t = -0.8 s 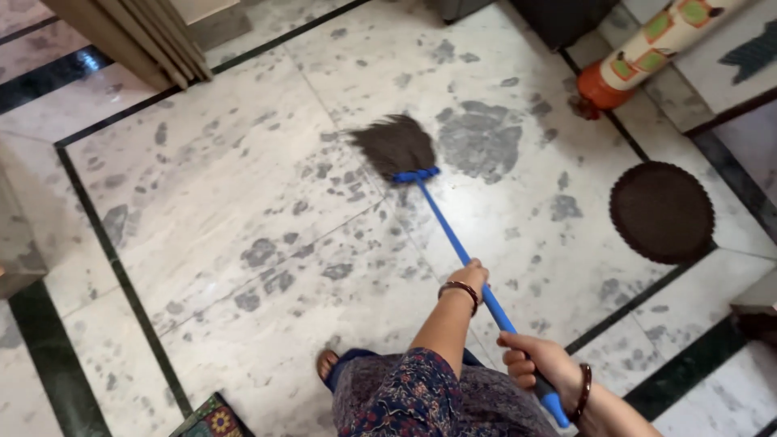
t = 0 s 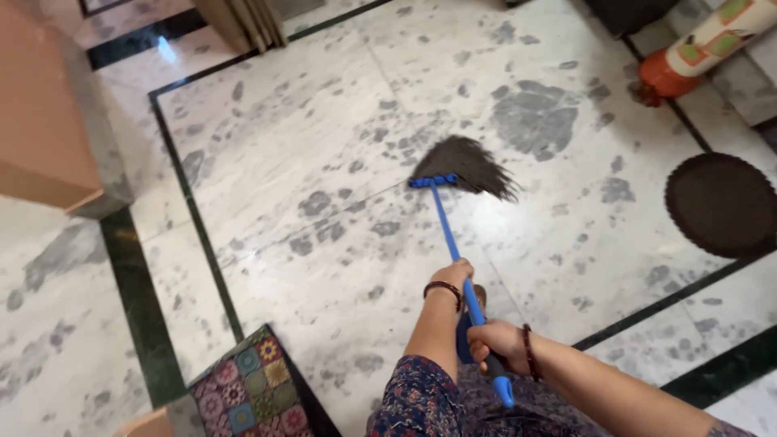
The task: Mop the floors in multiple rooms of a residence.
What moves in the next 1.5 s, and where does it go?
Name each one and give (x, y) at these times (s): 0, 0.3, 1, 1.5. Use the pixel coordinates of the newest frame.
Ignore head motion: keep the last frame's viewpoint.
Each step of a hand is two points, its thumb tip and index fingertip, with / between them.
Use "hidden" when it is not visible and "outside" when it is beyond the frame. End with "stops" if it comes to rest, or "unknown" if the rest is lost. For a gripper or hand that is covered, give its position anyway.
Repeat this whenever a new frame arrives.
blue-handled string mop: (447, 233) (315, 243) (334, 278) (524, 263)
left hand: (470, 274)/(471, 279) (360, 270)/(364, 271) (389, 307)/(387, 308) (543, 322)/(543, 320)
right hand: (466, 338)/(475, 339) (376, 334)/(385, 335) (415, 350)/(426, 354) (582, 381)/(577, 389)

